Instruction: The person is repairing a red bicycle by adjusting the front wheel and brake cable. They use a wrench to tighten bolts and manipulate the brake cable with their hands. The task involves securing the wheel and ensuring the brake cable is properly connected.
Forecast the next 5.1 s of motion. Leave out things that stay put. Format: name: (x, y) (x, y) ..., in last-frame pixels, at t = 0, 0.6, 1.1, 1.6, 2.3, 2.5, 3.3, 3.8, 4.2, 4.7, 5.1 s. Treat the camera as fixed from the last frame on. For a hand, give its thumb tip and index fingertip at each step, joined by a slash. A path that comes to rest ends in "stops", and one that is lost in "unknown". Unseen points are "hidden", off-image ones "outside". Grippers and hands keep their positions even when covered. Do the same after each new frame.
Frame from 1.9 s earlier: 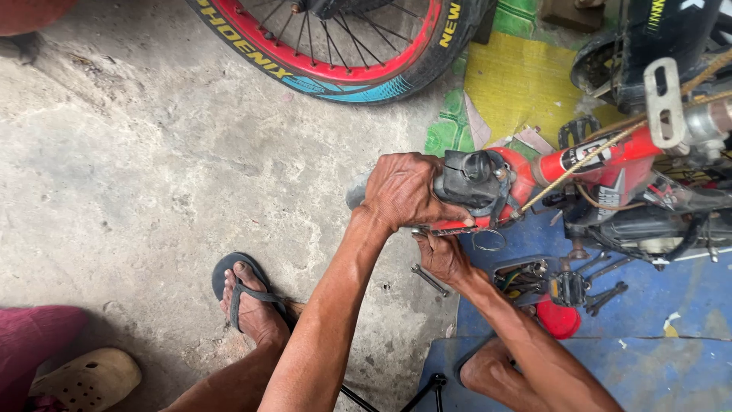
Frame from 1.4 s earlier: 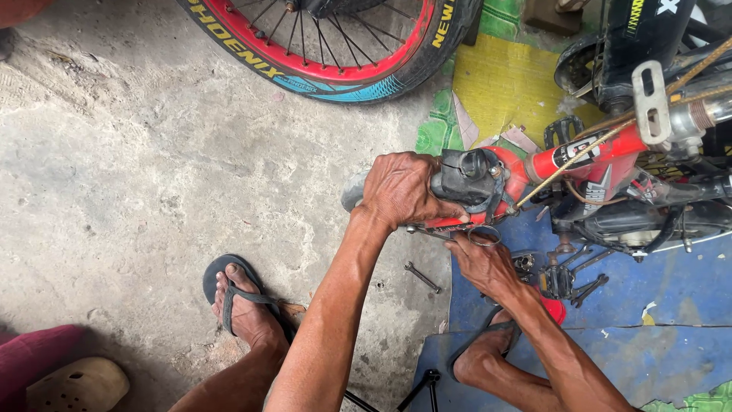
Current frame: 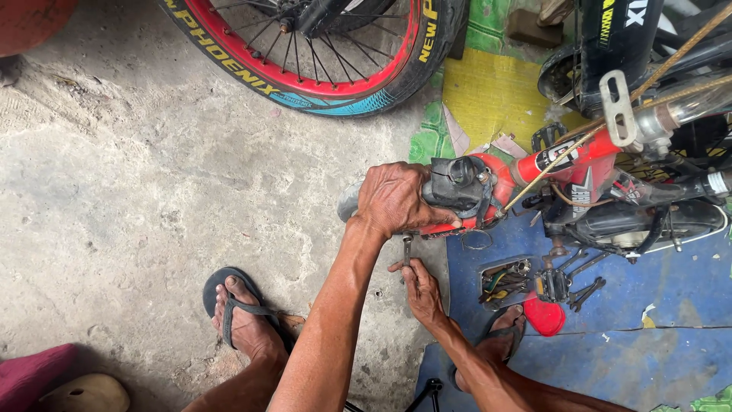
silver combination wrench: (406, 255) (406, 243) (441, 241) (441, 245) (439, 246) (440, 244) (403, 244) (404, 245) (404, 244) (434, 242) (438, 245)
right hand: (403, 265)/(394, 269) (395, 246)/(390, 250) (464, 255)/(453, 242) (459, 260)/(452, 248) (458, 258)/(451, 247) (462, 255)/(454, 244) (396, 248)/(387, 248) (394, 246)/(390, 248) (394, 248)/(389, 249) (441, 249)/(439, 240) (449, 253)/(448, 247)

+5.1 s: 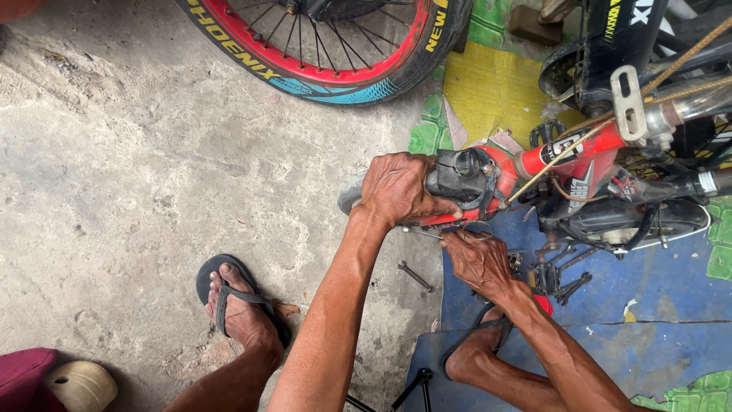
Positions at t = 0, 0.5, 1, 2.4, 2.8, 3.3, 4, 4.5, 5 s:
silver combination wrench: (436, 236) (414, 242) (409, 238) (406, 236) (407, 237) (435, 235) (421, 243) (412, 235) (438, 234)
right hand: (446, 244)/(445, 238) (415, 248)/(409, 246) (406, 242)/(398, 248) (400, 236)/(392, 243) (399, 237)/(395, 242) (445, 241)/(449, 242) (425, 247)/(422, 243) (411, 240)/(411, 230) (450, 242)/(450, 242)

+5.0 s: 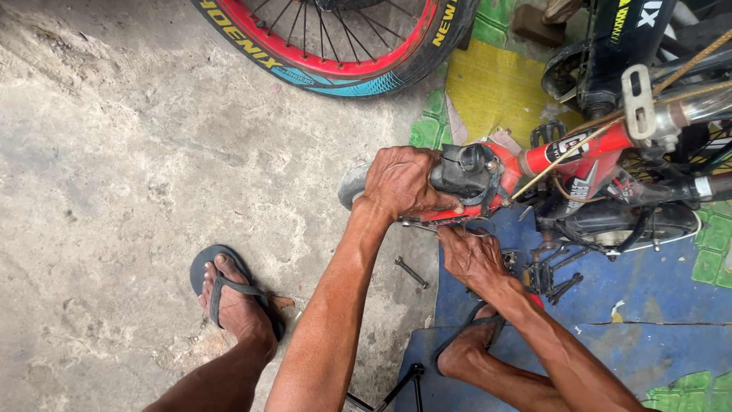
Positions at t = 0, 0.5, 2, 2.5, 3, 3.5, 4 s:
silver combination wrench: (435, 230) (433, 254) (414, 230) (448, 245) (413, 249) (449, 264) (538, 237)
left hand: (457, 216)/(429, 170) (458, 213)/(432, 164) (458, 215)/(434, 164) (460, 215)/(434, 162) (461, 214)/(434, 159) (432, 211)/(439, 167) (431, 224)/(441, 173)
right hand: (446, 238)/(447, 238) (431, 260)/(436, 254) (420, 220)/(417, 229) (435, 238)/(436, 238) (402, 243)/(407, 238) (438, 253)/(436, 248) (513, 227)/(522, 206)

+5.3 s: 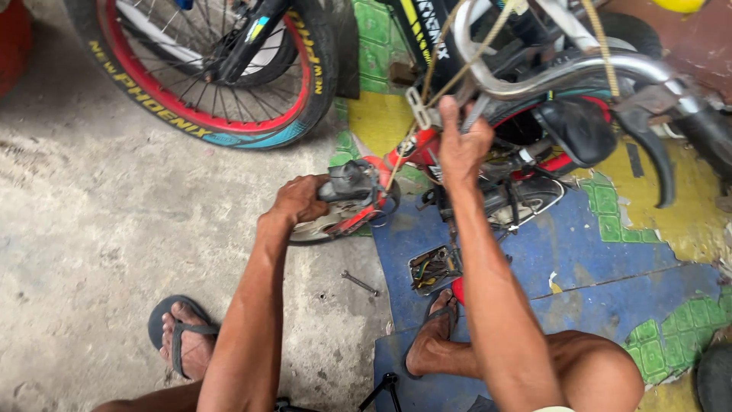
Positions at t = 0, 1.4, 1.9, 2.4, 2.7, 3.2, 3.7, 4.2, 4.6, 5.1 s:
small red bicycle: (475, 154) (430, 169) (473, 167) (510, 242) (516, 248) (503, 274) (512, 260) (504, 245) (495, 251) (489, 237)
silver combination wrench: (474, 114) (419, 123) (456, 179) (494, 237) (517, 272) (521, 325) hidden hidden hidden hidden
left hand: (320, 206)/(333, 180) (291, 192)/(301, 164) (313, 181)/(306, 155) (339, 261)/(339, 232) (357, 268)/(355, 242) (358, 286)/(358, 259) (354, 279)/(353, 249) (349, 273)/(348, 241) (351, 273)/(349, 241) (354, 267)/(350, 235)
right hand: (446, 100)/(448, 102) (406, 103)/(404, 110) (446, 113)/(447, 112) (491, 223)/(490, 213) (508, 248)/(505, 234) (509, 307)/(500, 286) (502, 273)/(494, 258) (492, 260)/(495, 249) (480, 260)/(484, 248) (477, 235)/(476, 224)

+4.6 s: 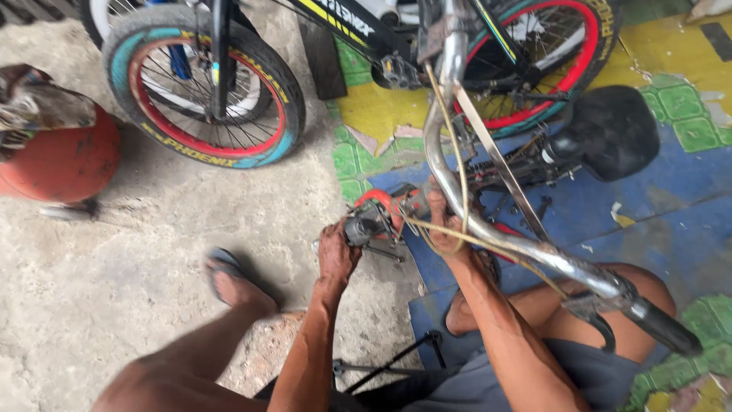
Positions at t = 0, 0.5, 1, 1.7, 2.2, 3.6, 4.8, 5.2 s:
small red bicycle: (471, 185) (462, 174) (468, 159) (468, 150) (481, 161) (467, 158) (495, 158) (495, 159)
left hand: (357, 242)/(347, 214) (360, 236)/(349, 210) (363, 233)/(351, 207) (362, 234)/(347, 217) (383, 235)/(367, 221) (378, 238)/(364, 223) (455, 114)/(444, 99) (481, 155)/(472, 136)
right hand: (435, 194)/(439, 182) (428, 172)/(430, 163) (427, 149)/(430, 138) (458, 145)/(462, 138) (482, 169)/(488, 159) (485, 162)/(487, 156) (438, 162)/(439, 156) (436, 166)/(441, 163)

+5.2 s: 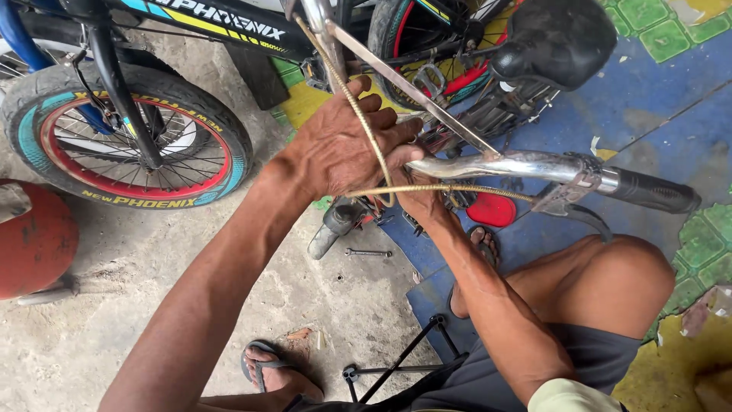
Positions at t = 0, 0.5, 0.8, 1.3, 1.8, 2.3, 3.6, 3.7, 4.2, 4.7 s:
small red bicycle: (446, 143) (428, 117) (425, 115) (430, 110) (431, 116) (430, 115) (409, 106) (413, 107) (414, 107) (444, 113)
silver combination wrench: hidden (390, 264) (386, 249) (376, 270) (366, 258) (361, 249) hidden hidden hidden hidden
left hand: (420, 155)/(411, 129) (422, 106)/(391, 121) (426, 106)/(391, 125) (417, 96)/(384, 119) (418, 100)/(386, 117) (422, 98)/(386, 122) (415, 83)/(385, 104) (415, 89)/(384, 113) (414, 83)/(387, 113) (443, 87)/(415, 109)
right hand: (390, 160)/(396, 153) (386, 235)/(376, 246) (385, 233)/(372, 242) (364, 244)/(365, 254) (360, 222)/(357, 216) (353, 209)/(353, 211) (325, 222)/(330, 215) (325, 227)/(330, 217) (341, 230)/(341, 220) (362, 221)/(357, 231)

